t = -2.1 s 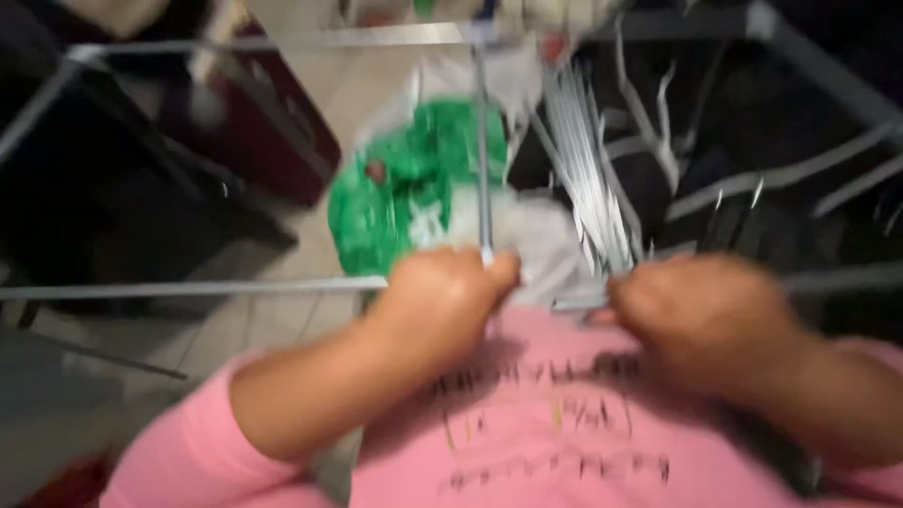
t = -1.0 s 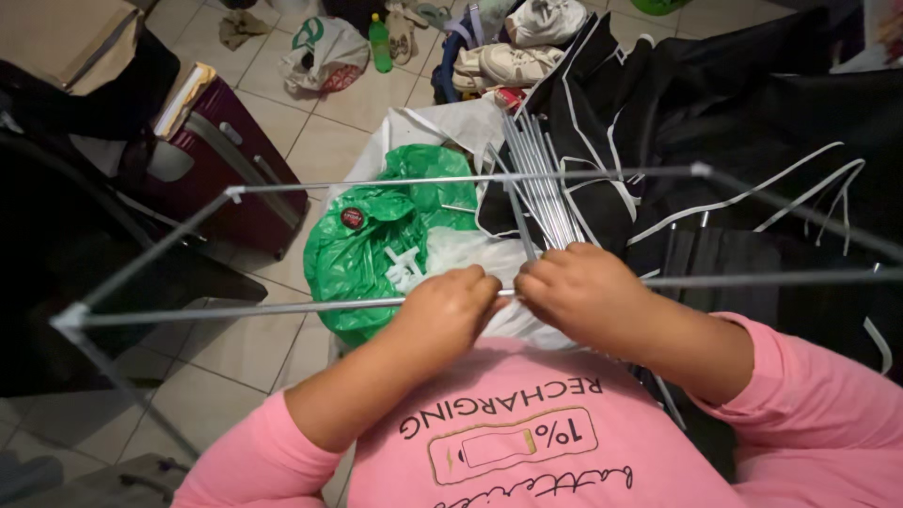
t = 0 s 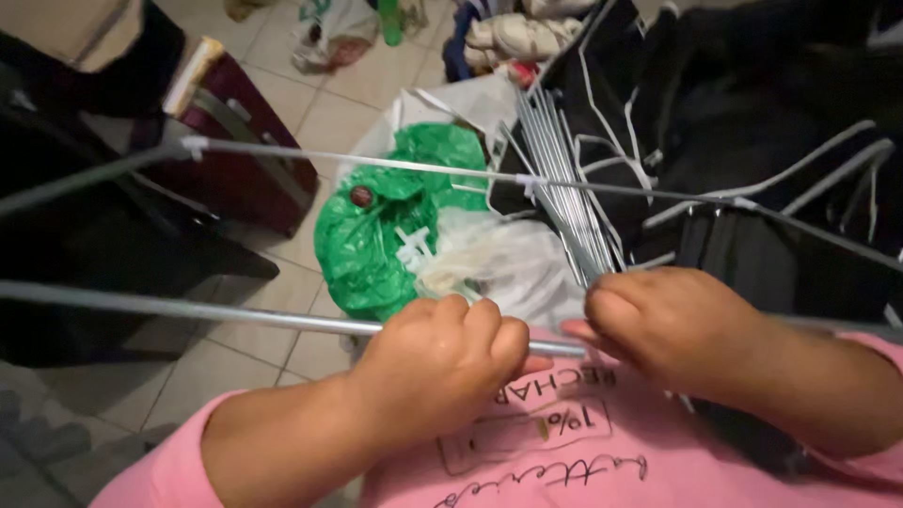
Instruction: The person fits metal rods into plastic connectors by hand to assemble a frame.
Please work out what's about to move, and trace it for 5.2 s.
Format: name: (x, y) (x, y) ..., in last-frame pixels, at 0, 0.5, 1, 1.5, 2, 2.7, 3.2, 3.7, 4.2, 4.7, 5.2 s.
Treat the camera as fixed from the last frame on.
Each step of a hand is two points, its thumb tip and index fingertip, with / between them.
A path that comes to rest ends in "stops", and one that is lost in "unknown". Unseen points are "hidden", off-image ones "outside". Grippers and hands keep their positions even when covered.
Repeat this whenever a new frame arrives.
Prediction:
metal rod frame: (536, 261) (523, 229) (534, 213) (537, 239) (532, 251) (533, 248) (540, 249) (545, 240) (526, 168) (512, 158) (511, 166)
small white plastic connector: (541, 271) (558, 262) (559, 222) hidden hidden hidden hidden hidden (566, 259) hidden hidden
white plastic corner connector: (193, 145) (218, 216) (230, 215) (228, 203) (224, 212) (235, 224) (238, 230) (249, 223) (255, 224) (254, 212) (248, 210)
left hand: (523, 381)/(490, 363) (502, 280)/(463, 273) (525, 292)/(536, 278) (585, 275)/(578, 265) (595, 297)/(591, 281) (588, 293)/(581, 277) (586, 276)/(583, 263) (580, 252)/(586, 245) (557, 130)/(546, 136) (528, 124)/(527, 120) (536, 151)/(524, 141)
right hand: (584, 379)/(604, 344) (558, 275)/(555, 249) (560, 240)/(564, 211) (570, 275)/(571, 262) (589, 295)/(579, 279) (584, 286)/(579, 273) (573, 274)/(571, 262) (580, 232)/(599, 202) (569, 277)/(557, 253) (487, 291)/(481, 280) (479, 286)/(477, 275)

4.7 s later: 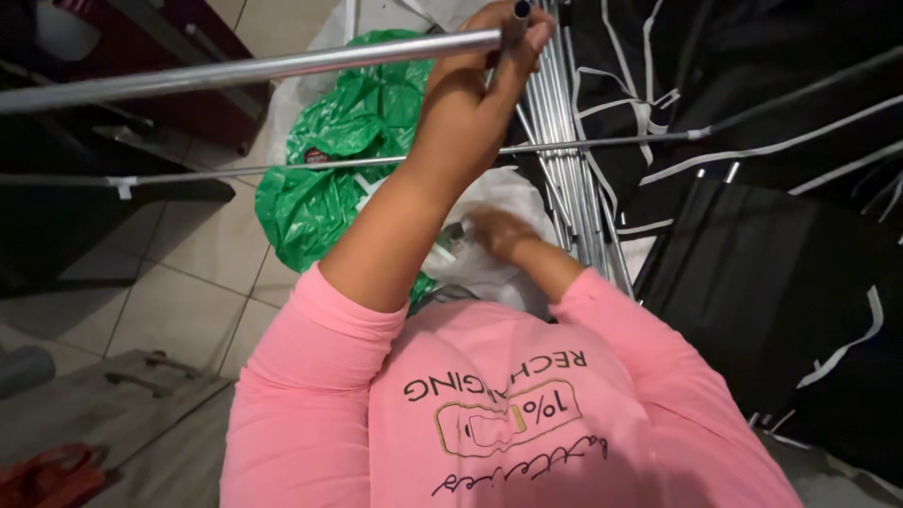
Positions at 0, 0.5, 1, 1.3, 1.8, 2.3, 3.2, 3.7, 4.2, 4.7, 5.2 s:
metal rod frame: (511, 92) (509, 102) (507, 107) (511, 106) (505, 106) (526, 101) (544, 96) (591, 87) (599, 104) (559, 97) (517, 95)
white plastic corner connector: (123, 185) (116, 178) (118, 184) (108, 188) (81, 194) (98, 207) (255, 279) (301, 299) (313, 330) (331, 327) (348, 316)
left hand: (540, 39)/(538, 29) (547, 81)/(531, 63) (540, 83)/(537, 65) (548, 90)/(540, 70) (548, 85)/(536, 63) (560, 85)/(561, 54) (257, 224)/(256, 220) (282, 255)/(288, 257) (296, 285)/(306, 291) (309, 284)/(321, 293) (324, 281)/(341, 282)
right hand: (472, 228)/(466, 214) (463, 223)/(461, 209) (462, 260)/(447, 244) (459, 238)/(458, 237) (431, 190)/(429, 153) (506, 114)/(530, 94) outside (638, 55)/(644, 38) (591, 92)/(624, 56) (425, 200)/(420, 177) (288, 223)/(293, 229)

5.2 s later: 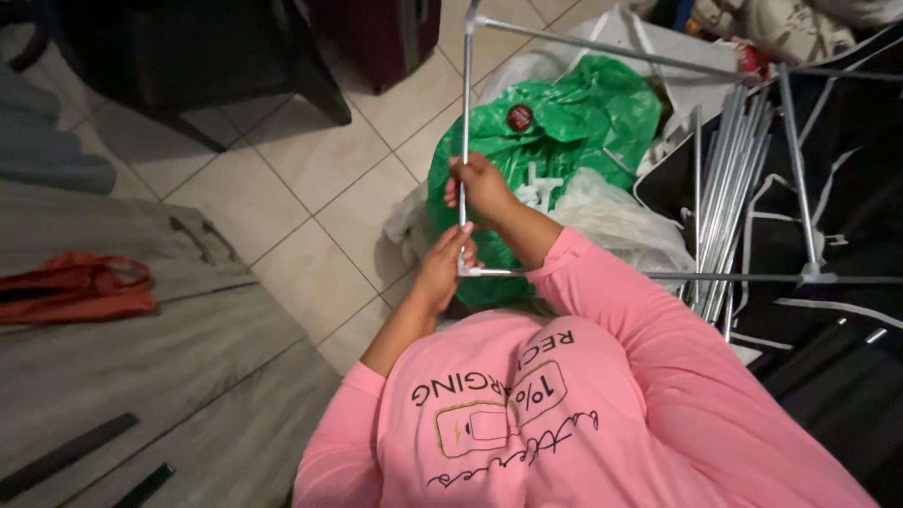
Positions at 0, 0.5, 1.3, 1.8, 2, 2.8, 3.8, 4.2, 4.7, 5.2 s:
metal rod frame: (748, 169) (742, 176) (767, 174) (789, 187) (791, 188) (801, 195) (803, 205) (820, 199) (807, 193) (798, 176)
white plastic corner connector: (464, 268) (470, 266) (479, 270) (489, 297) (488, 292) (474, 285) (465, 282) (465, 304) (420, 233) (436, 235)
left hand: (466, 228)/(474, 236) (479, 261)/(472, 257) (502, 272)/(480, 265) (510, 304)/(492, 292) (509, 299)/(492, 288) (488, 281)/(478, 290) (483, 282)/(464, 287) (481, 300)/(467, 293) (444, 233)/(430, 246) (456, 227)/(461, 219)
right hand: (455, 161)/(453, 169) (465, 160)/(461, 176) (515, 163)/(508, 174) (509, 181)/(512, 183) (511, 194)/(530, 180) (502, 308)/(513, 297) (498, 306)/(511, 296) (498, 311)/(511, 301) (493, 293)/(517, 288) (511, 277)/(515, 266)

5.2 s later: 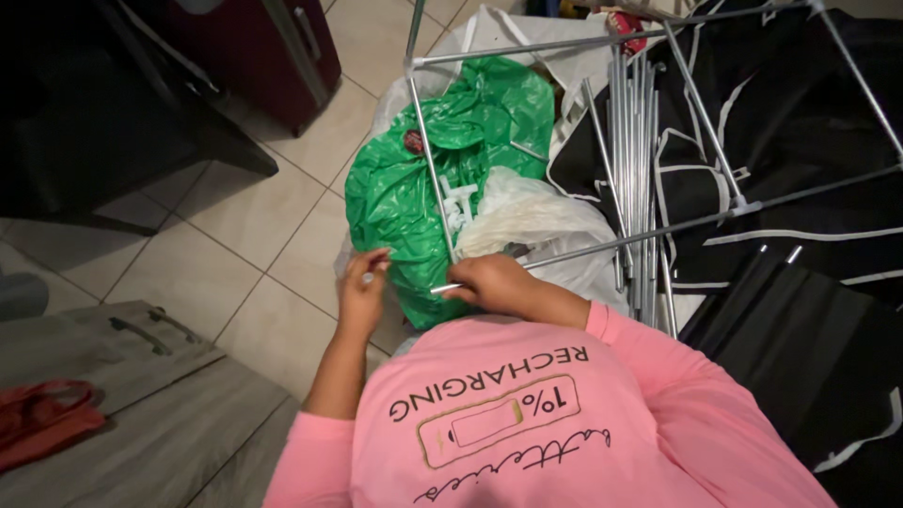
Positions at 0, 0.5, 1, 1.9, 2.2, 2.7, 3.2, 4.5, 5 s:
metal rod frame: (677, 127) (672, 144) (691, 154) (685, 138) (684, 142) (690, 143) (695, 149) (701, 146) (707, 147)
white plastic corner connector: (367, 278) (399, 279) (394, 287) (384, 305) (390, 311) (410, 307) (414, 317) (441, 308) (431, 308)
white T-shaped plastic connector: hidden hidden hidden (408, 295) (416, 299) (430, 313) (433, 321) (457, 331) (471, 321)
left hand: (385, 264)/(388, 255) (424, 276)/(423, 270) (513, 265)/(522, 245) (400, 285)/(410, 274) (413, 290)/(419, 278) (433, 296)/(441, 296) (437, 302)/(438, 317) (462, 303)/(455, 322) (432, 277)/(441, 285)
right hand: (451, 298)/(453, 284) (498, 273)/(488, 262) (501, 267)/(493, 251) (496, 285)/(493, 273) (499, 288)/(498, 277) (495, 306)/(494, 293) (490, 317)/(496, 303) (495, 316)/(519, 306) (489, 330)/(482, 312)

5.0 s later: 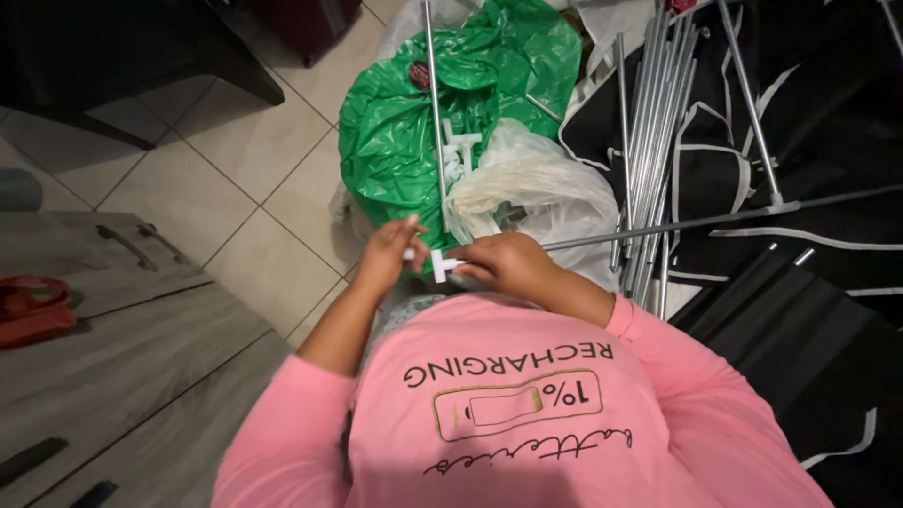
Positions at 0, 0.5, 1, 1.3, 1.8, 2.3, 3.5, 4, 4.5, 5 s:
metal rod frame: (713, 102) (705, 88) (691, 93) (692, 88) (690, 84) (684, 86) (665, 81) (660, 63) (588, 46) (559, 4)
white plastic corner connector: (409, 254) hidden hidden hidden hidden hidden hidden hidden (446, 69) (433, 48)
white T-shaped plastic connector: (442, 265) (445, 264) (441, 247) (442, 248) (443, 243) (446, 244) (444, 234) (458, 203) (441, 217) (429, 206)
left hand: (413, 222)/(423, 233) (440, 189)/(431, 193) (445, 182)/(438, 198) (451, 178)/(444, 200) (448, 182)/(443, 195) (452, 179)/(446, 195) (454, 182)/(450, 193) (433, 28)/(433, 62) outside/(430, 32) outside/(416, 15)
right hand: (458, 276)/(455, 258) (456, 277)/(453, 258) (447, 280)/(454, 241) (444, 275)/(456, 243) (448, 271)/(455, 239) (451, 272)/(456, 239) (446, 264)/(459, 228) (449, 223)/(465, 194) (433, 197)/(449, 202) (420, 183)/(434, 183)

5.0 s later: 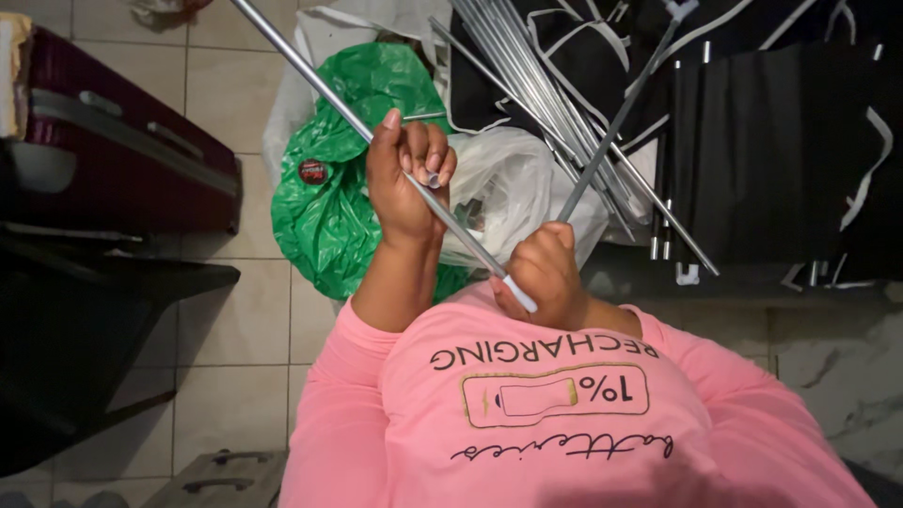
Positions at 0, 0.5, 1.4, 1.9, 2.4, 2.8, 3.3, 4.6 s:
metal rod frame: (508, 71) (511, 64) (498, 44) (526, 39) (525, 37) (533, 15) (540, 2) outside
white plastic corner connector: (432, 179) (425, 172) (384, 152) hidden hidden hidden hidden hidden
white T-shaped plastic connector: (519, 294) (512, 271) hidden hidden hidden (442, 274) (384, 288) (328, 315)
left hand: (384, 115)/(398, 166) (377, 108)/(392, 152) (326, 102)/(343, 121) (346, 145)/(340, 167) (503, 195)/(477, 200) (366, 180)/(333, 183) (335, 213)/(307, 190) (233, 303)/(178, 337)
right hand: (494, 280)/(509, 274) (479, 271)/(504, 249) (475, 262)/(460, 230) (464, 244)/(459, 209) (450, 270)/(432, 241) (431, 297)/(418, 242) (493, 183)/(500, 129) (572, 0)/outside

